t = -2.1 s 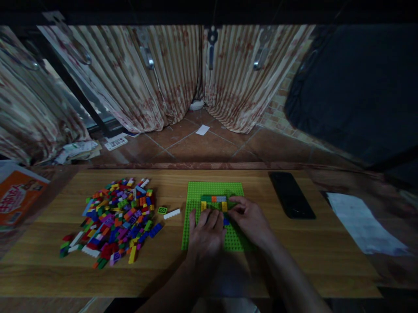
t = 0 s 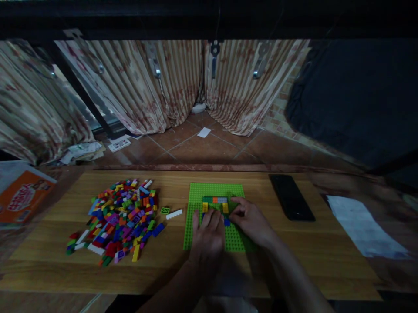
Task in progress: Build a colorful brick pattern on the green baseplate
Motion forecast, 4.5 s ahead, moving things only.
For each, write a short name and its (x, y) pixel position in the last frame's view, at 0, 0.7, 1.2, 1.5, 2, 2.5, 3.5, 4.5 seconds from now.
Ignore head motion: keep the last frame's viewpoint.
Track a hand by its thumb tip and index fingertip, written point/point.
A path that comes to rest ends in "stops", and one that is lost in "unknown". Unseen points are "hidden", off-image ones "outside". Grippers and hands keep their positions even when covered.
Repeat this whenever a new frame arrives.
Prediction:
small lime green brick: (165, 210) (165, 210) (165, 210) (165, 210) (165, 210) (165, 210) (168, 210) (219, 202)
left hand: (220, 225)/(224, 218) (196, 202)/(202, 196) (214, 217)/(218, 219) (214, 214)/(218, 219) (215, 212)/(219, 218) (211, 209)/(216, 211) (161, 214)/(170, 212) (215, 203)/(223, 201)
right hand: (232, 216)/(226, 204) (229, 208)/(231, 201) (223, 215)/(227, 201) (224, 215)/(228, 201) (224, 214)/(230, 196) (225, 212)/(231, 198) (227, 208)/(227, 202) (227, 201)/(225, 198)

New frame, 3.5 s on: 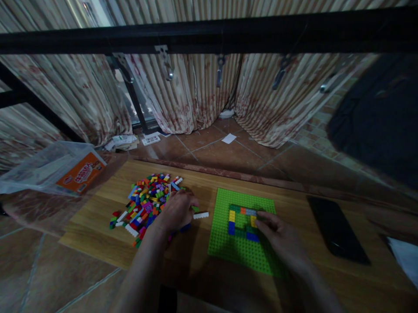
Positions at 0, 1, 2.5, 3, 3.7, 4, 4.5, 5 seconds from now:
small lime green brick: (195, 209) (250, 212) hidden hidden hidden hidden hidden hidden
left hand: (189, 211)/(198, 211) (247, 213)/(255, 212) (236, 215)/(246, 209) (231, 210)/(239, 201) (234, 211)/(234, 200) (234, 211)/(234, 201) (232, 210)/(237, 205) (236, 212)/(238, 206)
right hand: (257, 221)/(255, 215) (260, 213)/(256, 209) (263, 214)/(258, 211) (260, 215)/(256, 209) (248, 212)/(252, 201) (247, 211)/(252, 201) (252, 210)/(253, 201) (248, 215)/(251, 202)

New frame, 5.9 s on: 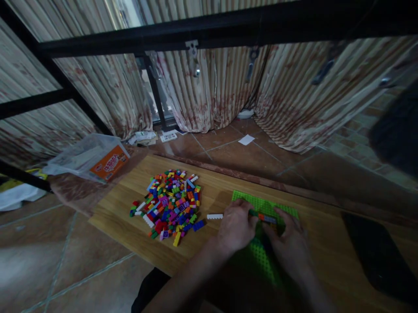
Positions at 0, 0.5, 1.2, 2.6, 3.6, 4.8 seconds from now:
long blue brick: (199, 224) (200, 224) (202, 223) (270, 223) (267, 227) (269, 223)
left hand: (254, 218)/(256, 210) (216, 181)/(219, 179) (207, 178)/(209, 177) (253, 223)/(267, 223) (255, 224)/(268, 224) (264, 241)/(267, 228)
right hand: (266, 221)/(274, 209) (221, 239)/(216, 227) (206, 227)/(200, 219) (274, 232)/(267, 218) (275, 227)/(269, 220) (272, 224)/(268, 220)

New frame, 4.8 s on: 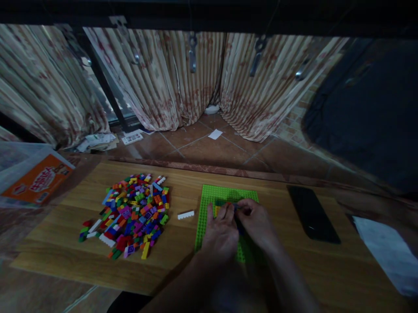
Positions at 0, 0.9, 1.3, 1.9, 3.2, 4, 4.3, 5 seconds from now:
long white brick: (185, 215) (185, 215) (185, 215) (185, 215) (220, 211) (230, 209) stops
left hand: (233, 229)/(235, 216) (225, 216)/(226, 202) (228, 217)/(226, 203) (228, 216)/(227, 204) (221, 210)/(224, 209) (229, 211)/(230, 210) stops

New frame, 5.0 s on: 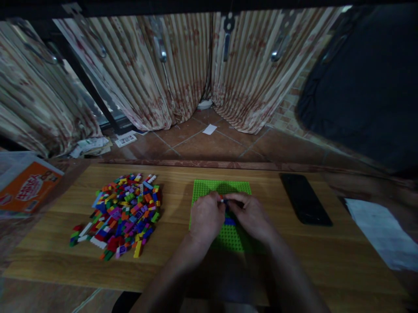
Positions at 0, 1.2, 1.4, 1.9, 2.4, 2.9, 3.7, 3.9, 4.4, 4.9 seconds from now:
long white brick: (222, 201) (222, 202) (223, 202) (223, 204) (222, 207) stops
left hand: (221, 204)/(221, 203) (220, 207)/(221, 205) (220, 208)/(220, 205) (220, 208)/(221, 205) (219, 206)/(222, 207) (221, 209)/(211, 204) (193, 189)/(197, 193) (194, 189)/(197, 193) (206, 195)/(209, 199) (204, 200)/(211, 197)
right hand: (230, 201)/(221, 199) (228, 202)/(219, 202) (228, 202)/(219, 201) (227, 202)/(219, 201) (227, 202)/(219, 203) (227, 203)/(223, 203) (230, 193)/(231, 194) (227, 195)/(227, 196) (216, 207)/(219, 205) unknown

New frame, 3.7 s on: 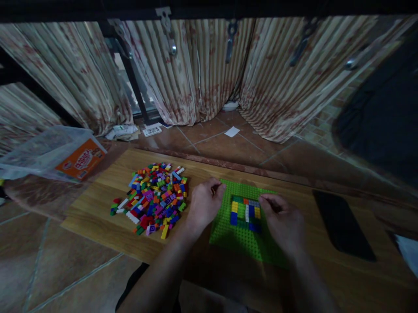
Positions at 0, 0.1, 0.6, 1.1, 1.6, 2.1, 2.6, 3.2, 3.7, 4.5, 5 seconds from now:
small orange brick: hidden hidden hidden hidden hidden (201, 216) (240, 210) (241, 209) (239, 209) (241, 210) hidden
left hand: (223, 186)/(225, 191) (224, 187)/(226, 191) (239, 195)/(241, 199) (250, 199)/(256, 197) (235, 190)/(244, 191) (195, 164)/(199, 172) (219, 195)/(221, 201) (224, 202)/(227, 206) (230, 210)/(235, 207) (228, 226)/(237, 211) (230, 221)/(237, 217)
right hand: (261, 198)/(259, 200) (256, 199)/(255, 200) (243, 208)/(244, 208) unknown

